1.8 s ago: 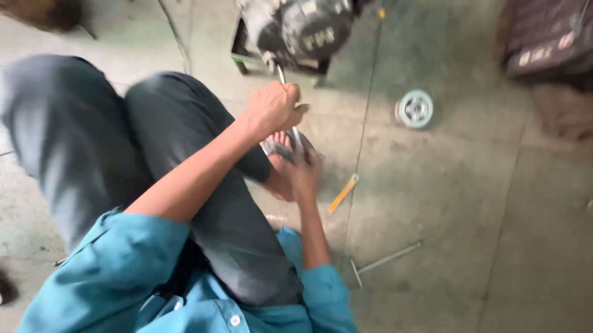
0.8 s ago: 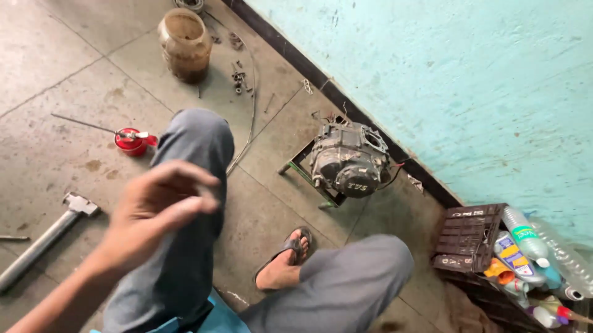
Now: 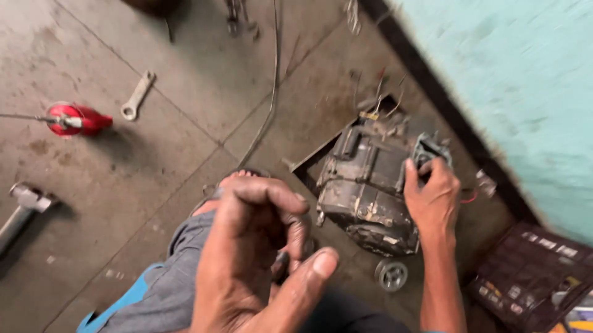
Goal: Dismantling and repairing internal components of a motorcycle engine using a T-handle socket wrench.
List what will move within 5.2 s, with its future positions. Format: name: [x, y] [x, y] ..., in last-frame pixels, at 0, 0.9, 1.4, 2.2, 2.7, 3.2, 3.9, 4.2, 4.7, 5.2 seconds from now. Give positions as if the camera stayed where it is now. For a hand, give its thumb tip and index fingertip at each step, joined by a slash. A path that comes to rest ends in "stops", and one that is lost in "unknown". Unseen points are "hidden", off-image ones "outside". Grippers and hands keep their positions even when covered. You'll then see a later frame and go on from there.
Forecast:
grey motorcycle engine crankcase: [380, 185] [405, 166] [417, 167] [415, 155] [403, 157] [412, 156] [404, 157] [403, 161] [401, 161] [410, 152]
left hand: [332, 260]/[296, 208] [348, 262]/[332, 231] [355, 248]/[331, 227] [406, 138]/[392, 104] [349, 198]/[344, 201] [351, 147]/[335, 142] [379, 121]/[370, 105] [377, 118]/[372, 108] [382, 121]/[373, 111] [343, 203]/[330, 194]
right hand: [406, 163]/[420, 174] [424, 156]/[441, 156] [425, 161]/[448, 160] [474, 158]/[475, 133] [459, 143]/[460, 130] [511, 169]/[511, 158] [479, 181]/[484, 185] [477, 185]/[476, 191] [482, 162]/[483, 149] [441, 159]/[458, 155]

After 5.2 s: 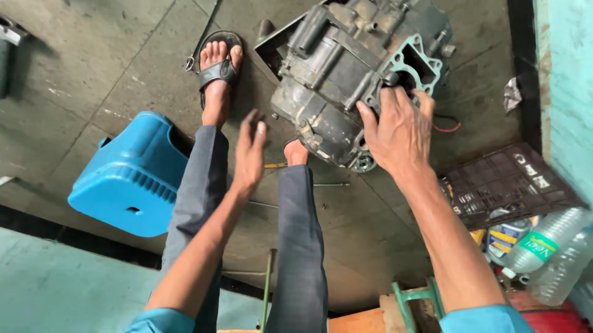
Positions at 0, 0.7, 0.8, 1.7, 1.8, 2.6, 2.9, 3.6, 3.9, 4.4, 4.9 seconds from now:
grey motorcycle engine crankcase: [359, 79] [362, 87] [364, 90] [364, 84] [358, 88] [355, 102] [351, 107] [367, 103] [365, 106] [370, 107] [374, 102]
left hand: [262, 125]/[257, 109] [290, 128]/[286, 115] [292, 127]/[288, 115] [295, 130]/[317, 142] [289, 133]/[322, 128] [296, 143]/[318, 134] [284, 138]/[306, 140] [309, 137]/[289, 116] [303, 137]/[288, 115] [304, 134]/[290, 113] [312, 131]/[295, 110]
right hand: [360, 106]/[383, 105] [392, 111]/[415, 90] [407, 103]/[421, 83] [409, 94]/[410, 76] [407, 94]/[408, 79] [397, 102]/[399, 100] [398, 109]/[403, 106] [404, 137]/[409, 132] [420, 148]/[425, 135] [420, 164]/[429, 146] [476, 72]/[449, 80]

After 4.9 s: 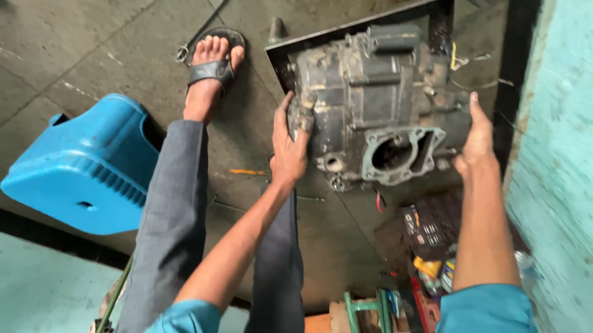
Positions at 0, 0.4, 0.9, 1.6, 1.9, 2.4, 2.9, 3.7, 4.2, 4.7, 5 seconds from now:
grey motorcycle engine crankcase: [375, 104] [374, 98] [364, 113] [380, 124] [404, 120] [381, 117] [416, 125] [369, 122] [362, 91] [353, 127] [373, 138]
long T-handle socket wrench: [307, 197] [307, 197] [307, 197] [307, 197] [307, 197] [307, 197] [307, 197] [281, 208] [403, 211] hidden hidden
black metal tray stand: [357, 32] [357, 32] [357, 32] [357, 32] [357, 32] [357, 32] [357, 32] [357, 32] [357, 32] [305, 50] [317, 81]
left hand: [307, 122]/[290, 95] [306, 117]/[292, 97] [287, 108]/[293, 99] [307, 88]/[327, 100] [349, 104]/[325, 99] [341, 132]/[297, 99] [404, 161]/[423, 97] [374, 175]/[411, 121] [306, 99]/[278, 33] [264, 29]/[252, 14] [292, 60]/[254, 17]
right hand: [475, 94]/[445, 98] [468, 72]/[436, 82] [450, 122]/[431, 120] [465, 141]/[455, 131] [487, 127]/[467, 123] [500, 137]/[453, 131] [305, 227]/[306, 228] [244, 200]/[245, 203] [337, 202]/[335, 208] [355, 114]/[353, 109] [320, 87]/[324, 81]

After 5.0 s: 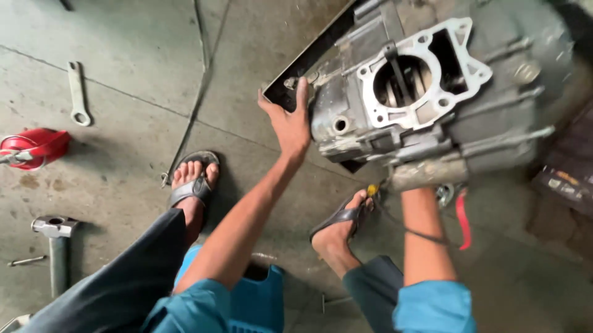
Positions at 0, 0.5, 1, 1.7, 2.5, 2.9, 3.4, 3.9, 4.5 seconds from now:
grey motorcycle engine crankcase: [431, 88] [359, 137] [357, 109] [354, 66] [272, 190] stops
long T-handle socket wrench: hidden hidden [346, 174] [369, 177] outside outside [343, 317] [338, 317] outside
black metal tray stand: [315, 74] [363, 74] [312, 150] [246, 248] stops
left hand: [304, 89]/[263, 89] [319, 46]/[280, 5] unknown
right hand: [347, 92]/[347, 86] [338, 118]/[344, 110] [340, 154]/[349, 149] [371, 152]/[383, 140] outside/[464, 322] outside outside/[378, 326] [366, 331]/[367, 321] [403, 290]/[418, 280]

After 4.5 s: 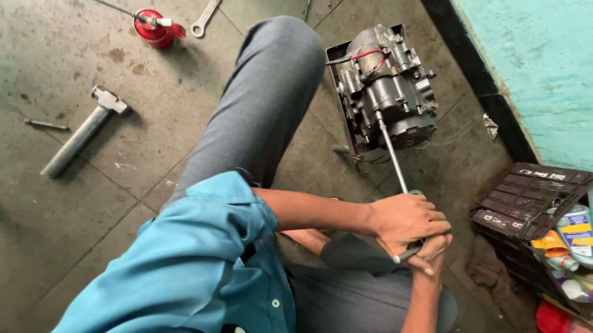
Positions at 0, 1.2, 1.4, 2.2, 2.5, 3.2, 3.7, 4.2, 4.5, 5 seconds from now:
long T-handle socket wrench: [398, 176] [398, 173] [399, 169] [408, 169] [412, 165] [424, 186] [422, 190] [422, 184] stops
left hand: [419, 264]/[444, 226] [437, 262]/[438, 247] [443, 261]/[441, 248] [429, 263]/[464, 270] [435, 260]/[468, 270] [398, 223]/[458, 214] [411, 189]/[424, 185] [410, 189]/[423, 185] [411, 189]/[421, 184] [405, 197]/[425, 190]
right hand: [411, 224]/[419, 222] [402, 228]/[416, 218] [403, 227]/[419, 221] [409, 262]/[428, 244] [410, 263]/[426, 241] [429, 234]/[436, 221] [425, 226]/[433, 214] [430, 224]/[436, 212] [436, 222]/[428, 209] [435, 225]/[432, 234]

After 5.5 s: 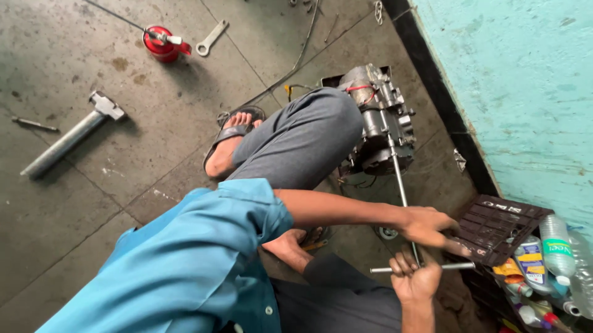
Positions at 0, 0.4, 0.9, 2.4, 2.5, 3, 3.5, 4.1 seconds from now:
long T-handle socket wrench: [404, 199] [403, 203] [418, 199] [432, 214] [429, 211] [423, 216] [417, 216] [425, 227]
left hand: [467, 253]/[455, 241] [497, 295]/[474, 279] [456, 285]/[466, 281] [426, 226]/[434, 222] [424, 225]/[431, 221] [423, 226]/[424, 220] [413, 228]/[423, 225] [419, 237]/[428, 234]
right hand: [420, 243]/[417, 248] [415, 236]/[401, 226] [422, 231]/[427, 214] [463, 288]/[488, 291] [460, 286]/[478, 283] [460, 277]/[435, 274] [429, 266]/[431, 243] [431, 271]/[435, 257]

